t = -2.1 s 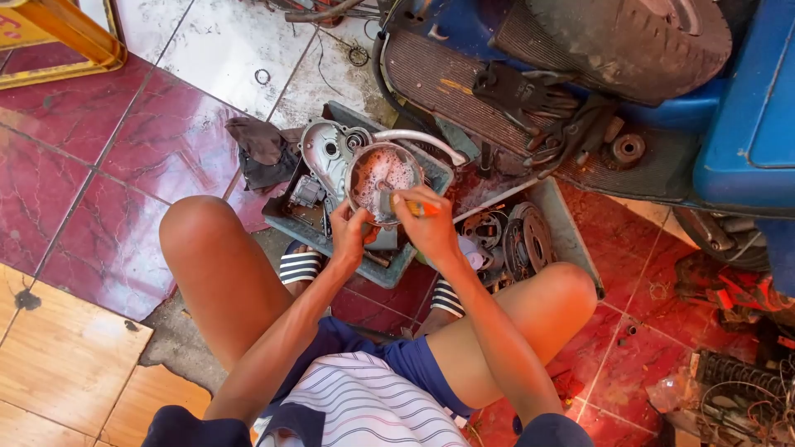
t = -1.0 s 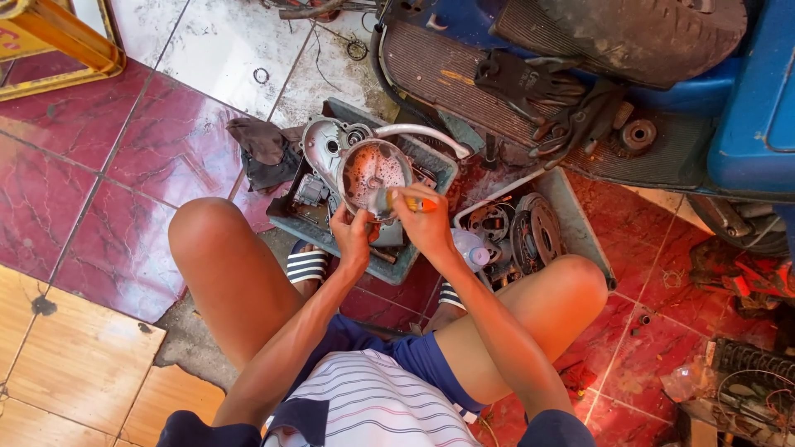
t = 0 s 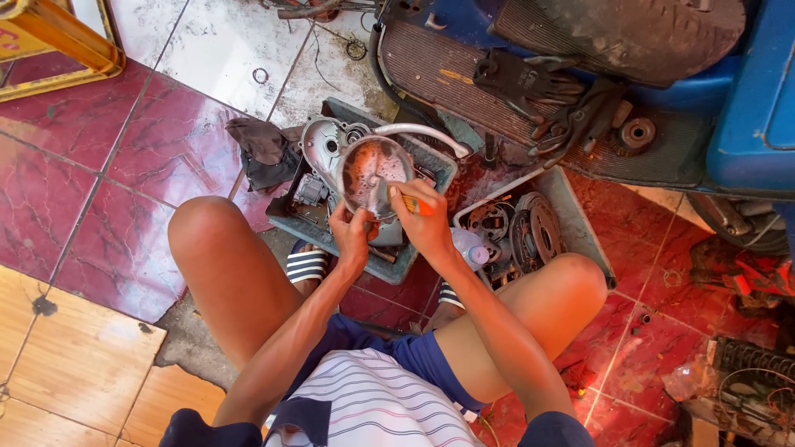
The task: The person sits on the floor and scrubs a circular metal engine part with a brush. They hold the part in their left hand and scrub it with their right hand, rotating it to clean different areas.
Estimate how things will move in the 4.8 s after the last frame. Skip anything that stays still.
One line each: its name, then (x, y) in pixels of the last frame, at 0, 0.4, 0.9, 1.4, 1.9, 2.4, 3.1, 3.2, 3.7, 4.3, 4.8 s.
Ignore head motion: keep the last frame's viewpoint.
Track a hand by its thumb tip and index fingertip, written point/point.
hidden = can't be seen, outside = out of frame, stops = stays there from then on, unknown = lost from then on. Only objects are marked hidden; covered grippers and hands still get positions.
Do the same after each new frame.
right hand: (394, 188)/(387, 183) (389, 198)/(383, 195) (389, 194)/(385, 195) (391, 194)/(387, 195) (397, 196)/(389, 184) (389, 206)/(382, 194) (389, 208)/(379, 195) (398, 195)/(393, 184) (402, 190)/(397, 180) (390, 210)/(384, 198) (395, 201)/(390, 192)

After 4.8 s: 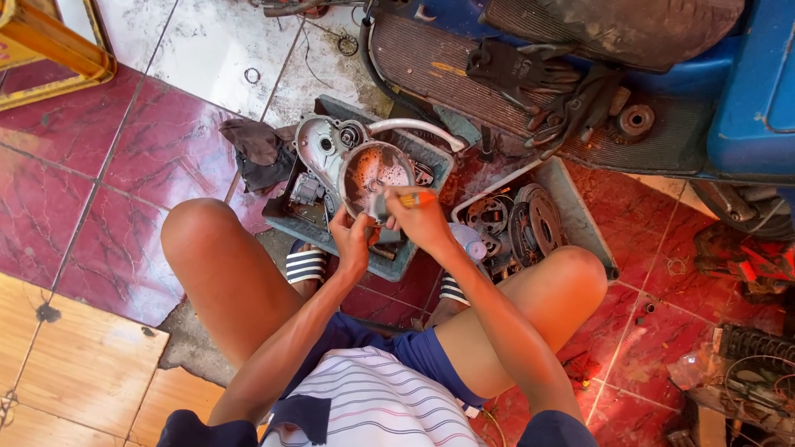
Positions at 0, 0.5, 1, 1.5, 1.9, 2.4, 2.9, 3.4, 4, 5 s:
paintbrush with yellow and orange handle: (402, 200) (406, 195) (402, 203) (399, 202) (404, 198) (407, 199) (406, 196) (404, 197) (402, 205) (434, 178)
right hand: (389, 198)/(383, 189) (397, 187)/(391, 177) (392, 194)/(386, 186) (389, 188)/(384, 180) (394, 187)/(389, 177) (391, 191)/(385, 181) (396, 189)/(388, 179) (395, 187)/(390, 176) (386, 204)/(379, 192) (410, 165)/(411, 154)

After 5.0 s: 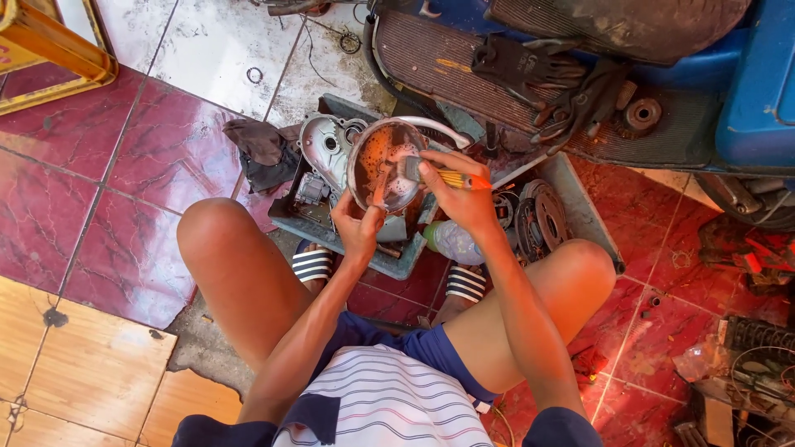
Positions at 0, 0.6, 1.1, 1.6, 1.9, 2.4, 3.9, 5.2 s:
round metal engine part: (388, 166) (398, 173) (391, 172) (392, 194) (399, 201) (407, 204) (413, 196) (410, 188)
paintbrush with yellow and orange handle: (443, 176) (435, 188) (440, 174) (426, 190) (413, 187) (405, 187) (425, 180) (430, 185)
left hand: (381, 204)/(377, 203) (390, 207)/(377, 171) (384, 208)/(381, 184) (380, 215)/(377, 213) (389, 222)/(384, 223) (396, 223)/(391, 224) (402, 224)/(401, 224) (400, 216)/(398, 218)
right hand: (420, 164)/(420, 153) (410, 186)/(406, 190) (426, 166)/(425, 156) (421, 193)/(435, 215) (405, 185)/(418, 212) (395, 181)/(409, 201) (409, 173)/(414, 201) (420, 185)/(430, 201)

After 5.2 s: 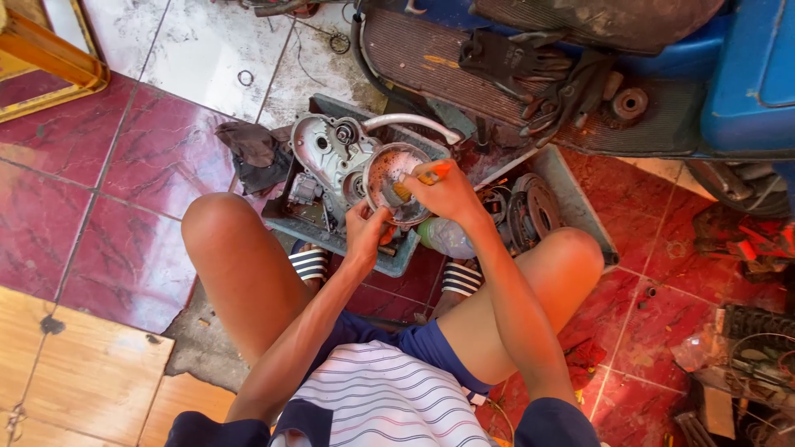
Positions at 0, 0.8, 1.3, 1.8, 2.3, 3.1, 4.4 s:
round metal engine part: (400, 184) (421, 178) (430, 176) (432, 178) (424, 177) (392, 193) (398, 205)
paintbrush with yellow and orange handle: (419, 180) (437, 161) (448, 157) (451, 165) (441, 171) (410, 186) (412, 203)
left hand: (391, 212)/(389, 214) (416, 205)/(414, 208) (426, 201)/(424, 205) (432, 203)/(430, 206) (418, 203)/(416, 207) (383, 219)/(383, 221) (387, 232)/(386, 231)
right hand: (409, 181)/(419, 196) (424, 149)/(433, 182) (439, 144)/(443, 178) (435, 155)/(442, 189) (423, 163)/(426, 187) (397, 184)/(395, 202) (401, 201)/(411, 223)

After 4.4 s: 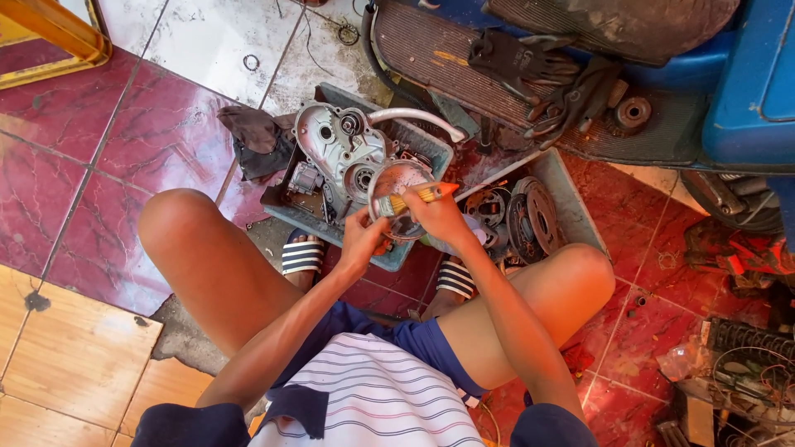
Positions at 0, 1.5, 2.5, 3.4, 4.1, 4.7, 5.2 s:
round metal engine part: (402, 197) (394, 189) (389, 187) (394, 189) (393, 189) (390, 190) (397, 196)
left hand: (389, 224)/(388, 224) (387, 214)/(374, 181) (384, 215)/(370, 182) (387, 215)/(372, 185) (389, 217)/(370, 181) (379, 219)/(380, 214) (384, 223)/(383, 222)
right hand: (406, 194)/(414, 217) (400, 194)/(407, 212) (422, 184)/(432, 187) (421, 179)/(432, 186) (398, 188)/(412, 206) (409, 169)/(424, 189) (395, 186)/(400, 197)

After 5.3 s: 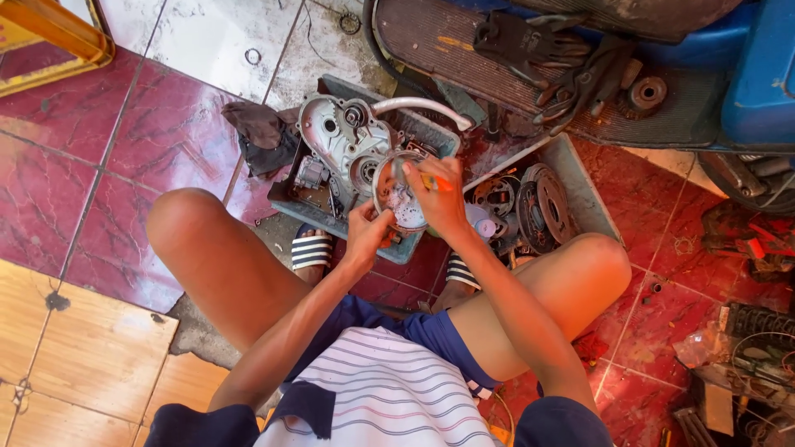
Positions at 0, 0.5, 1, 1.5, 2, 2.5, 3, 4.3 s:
paintbrush with yellow and orange handle: (421, 179) (431, 176) (421, 176) (435, 171) (440, 169) (441, 165) (457, 152) (432, 176)
left hand: (393, 218)/(394, 217) (397, 216)/(400, 209) (393, 214)/(394, 210) (398, 216)/(404, 204) (396, 217)/(399, 205) (393, 219)/(394, 205) (387, 214)/(379, 184) (398, 217)/(391, 183)
right hand: (400, 168)/(412, 183) (424, 164)/(419, 185) (418, 162)/(412, 188) (432, 153)/(430, 193) (437, 152)/(432, 189) (432, 152)/(429, 181) (452, 142)/(443, 162) (416, 171)/(421, 166)

